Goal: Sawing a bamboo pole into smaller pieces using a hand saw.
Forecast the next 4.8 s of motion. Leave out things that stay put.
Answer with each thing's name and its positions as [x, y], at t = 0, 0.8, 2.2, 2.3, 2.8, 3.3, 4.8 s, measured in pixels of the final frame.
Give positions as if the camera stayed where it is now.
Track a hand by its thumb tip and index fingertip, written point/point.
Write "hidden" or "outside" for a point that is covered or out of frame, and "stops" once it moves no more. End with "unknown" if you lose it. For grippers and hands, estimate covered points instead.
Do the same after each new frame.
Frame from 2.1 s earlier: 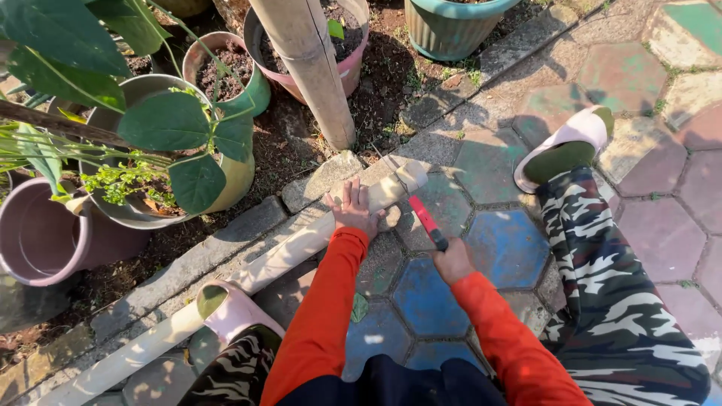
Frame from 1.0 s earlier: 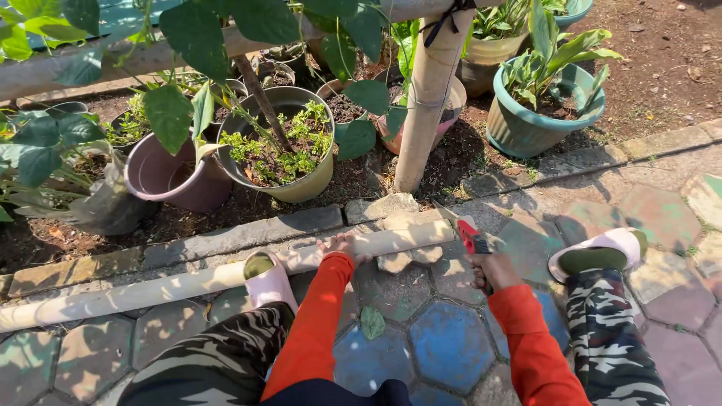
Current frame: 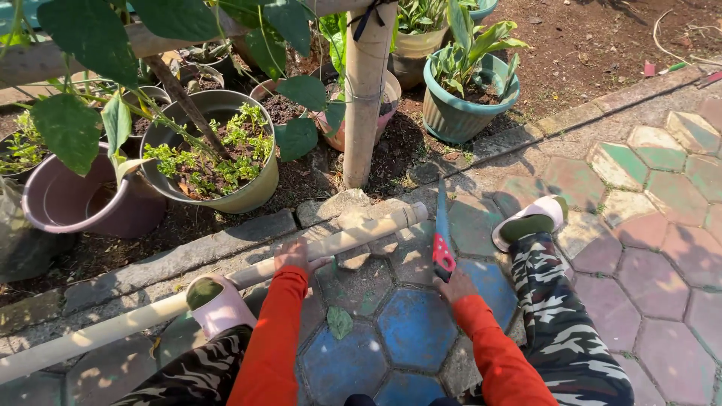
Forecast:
hand saw with red and black handle: [441, 239] [449, 218] stops
long split bamboo pole: [235, 281] [246, 280] [255, 282] [255, 283] [261, 277] [259, 277] [256, 282]
left hand: [329, 263]/[301, 245] [322, 235]/[305, 253] [328, 238]/[310, 253] [329, 236]/[310, 246] [325, 238]/[305, 247] stops
right hand: [437, 279]/[451, 271] [411, 203]/[419, 215] [415, 215]/[419, 224] [416, 216]/[419, 220] [425, 211]/[427, 215] [412, 206]/[418, 218] [409, 209]/[419, 223]

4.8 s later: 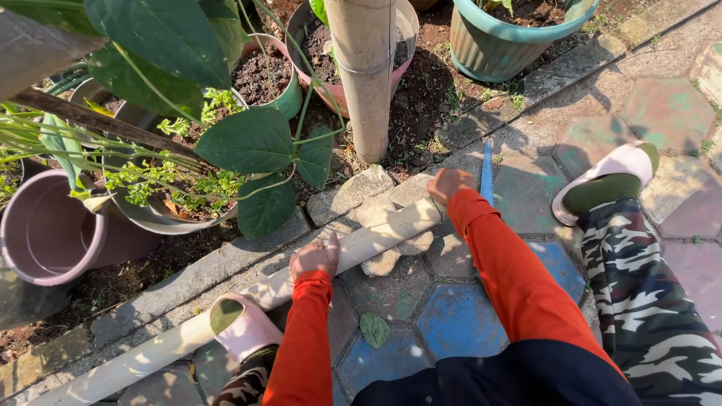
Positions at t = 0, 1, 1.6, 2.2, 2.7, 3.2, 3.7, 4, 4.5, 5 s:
hand saw with red and black handle: [486, 189] [482, 213] [486, 221] [470, 240] [478, 256] [477, 257] [494, 262] [484, 258] [487, 257] [491, 254]
long split bamboo pole: [264, 294] [269, 278] [267, 291] [267, 291] [265, 292] [268, 293] [273, 288] [277, 289] stops
left hand: [332, 234]/[321, 244] [340, 230]/[318, 241] [358, 248]/[322, 250] [358, 248]/[324, 248] [359, 247]/[325, 248] [368, 249]/[330, 238] [403, 206]/[381, 219] [425, 214]/[394, 219] [431, 219]/[393, 221] [433, 221]/[396, 222]
right hand: [432, 178]/[446, 194] [489, 240]/[502, 228] [478, 282]/[483, 244] [508, 321]/[518, 276] [505, 336]/[512, 302] [502, 331]/[509, 305] [514, 340]/[519, 322] [507, 328]/[519, 306] stops

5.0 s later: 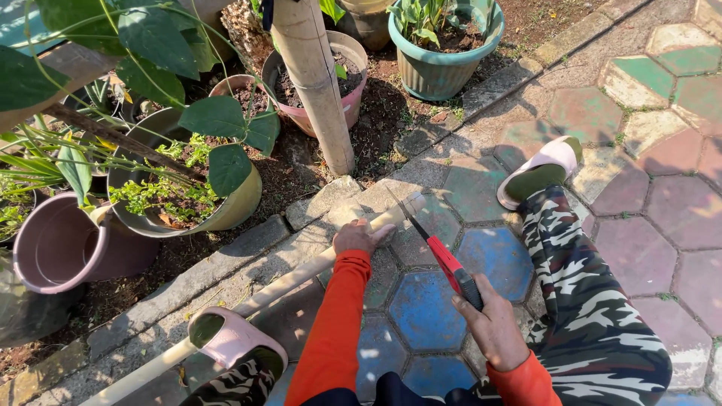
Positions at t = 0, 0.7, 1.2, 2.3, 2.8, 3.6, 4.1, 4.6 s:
hand saw with red and black handle: [431, 239] [428, 223] [412, 223] [402, 223] [403, 229] [414, 236] [424, 248] [404, 224]
left hand: [394, 225]/[364, 231] [393, 229]/[368, 229] [393, 231]/[368, 229] [375, 223]/[365, 215] [373, 221]/[350, 204] [375, 232]/[353, 208] [349, 246]/[310, 237] [349, 247]/[314, 236]
right hand: [453, 299]/[462, 285] [453, 284]/[462, 268] [431, 274]/[442, 267] [423, 277]/[428, 263] [423, 274]/[431, 259] [433, 287]/[441, 272] [441, 293]/[450, 293] [420, 268]/[428, 267]

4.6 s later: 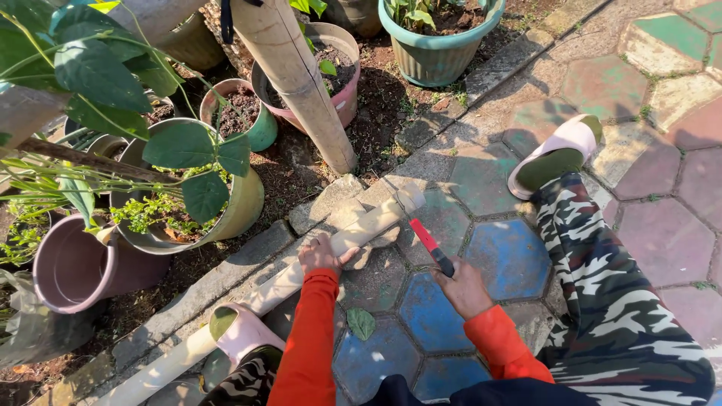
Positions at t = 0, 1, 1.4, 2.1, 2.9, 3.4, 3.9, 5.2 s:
hand saw with red and black handle: [414, 223] [439, 238] [435, 236] [434, 227] [438, 219] [425, 235] [436, 220] [439, 226]
left hand: [360, 248]/[324, 239] [365, 250]/[328, 240] [343, 261]/[326, 233] [323, 254]/[322, 256] [327, 252]/[321, 239] [327, 250]/[323, 241] [326, 250]/[321, 240] [322, 253]/[315, 242]
right hand: [433, 269]/[442, 266] [461, 295]/[467, 291] [460, 287]/[467, 284] [458, 281]/[471, 286] [471, 274]/[479, 264] [471, 282]/[479, 270] [461, 276]/[469, 273] [467, 273]/[477, 277]

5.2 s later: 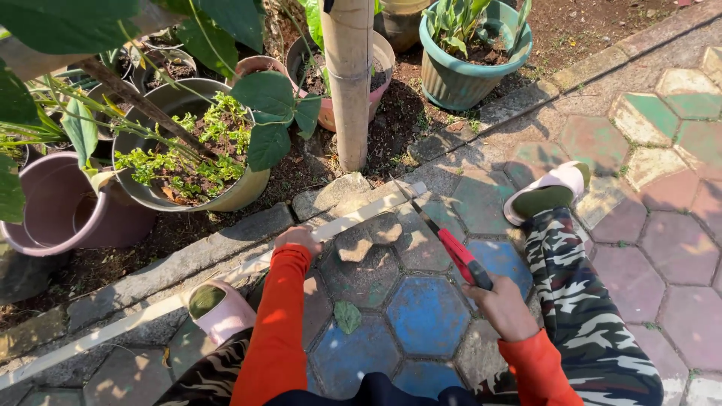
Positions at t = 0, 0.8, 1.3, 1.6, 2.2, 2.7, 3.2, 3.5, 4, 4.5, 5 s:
hand saw with red and black handle: [441, 232] [415, 190] [412, 200] [408, 198] [409, 205] [413, 186] [418, 208] [416, 222] [409, 202] [416, 198] [419, 223]
long split bamboo pole: [240, 274] [235, 260] [233, 270] [232, 269] [236, 283] [244, 264] [239, 271] [235, 279] [233, 274] [239, 271] [241, 297]
left hand: [315, 242]/[309, 231] [314, 245]/[304, 236] [310, 246]/[298, 240] [312, 250]/[304, 238] [313, 248]/[305, 236] [318, 249]/[308, 240] [340, 240]/[315, 232] [363, 217]/[316, 214] [365, 216]/[332, 233] [368, 215]/[336, 232] [369, 219]/[336, 238]
right hand: [461, 278]/[468, 284] [433, 255]/[442, 258] [435, 263]/[444, 276] [430, 255]/[441, 264] [425, 249]/[433, 249] [428, 250]/[440, 254] [435, 262]/[444, 272] [430, 273]/[440, 276] [425, 256]/[434, 257] [435, 254]/[443, 261] [434, 263]/[442, 265]

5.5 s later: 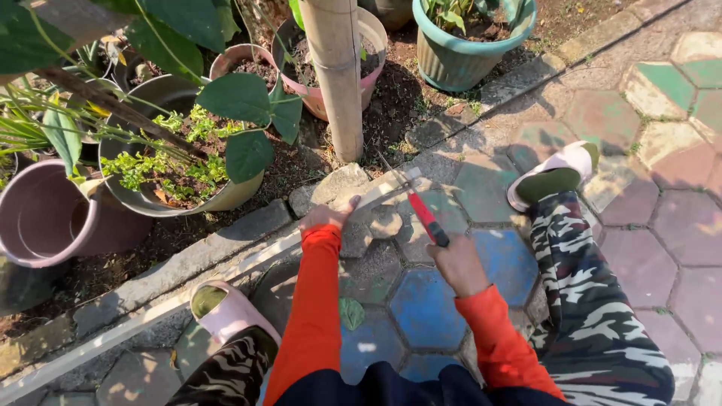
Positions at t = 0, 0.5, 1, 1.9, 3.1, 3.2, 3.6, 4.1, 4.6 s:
hand saw with red and black handle: [412, 196] [413, 190] [417, 213] [433, 243] [438, 255] [438, 252] [431, 237] [412, 207] [404, 199]
left hand: [360, 210]/[331, 235] [362, 205]/[333, 230] [359, 209]/[334, 238] [353, 204]/[330, 234] [362, 222]/[328, 232] stops
right hand: [437, 263]/[447, 274] [438, 257]/[448, 258] [440, 264]/[455, 268] [449, 299]/[458, 294] [457, 318]/[465, 316] [460, 316]/[469, 321] [452, 300]/[461, 306] [427, 256]/[438, 263] [418, 244]/[426, 248]

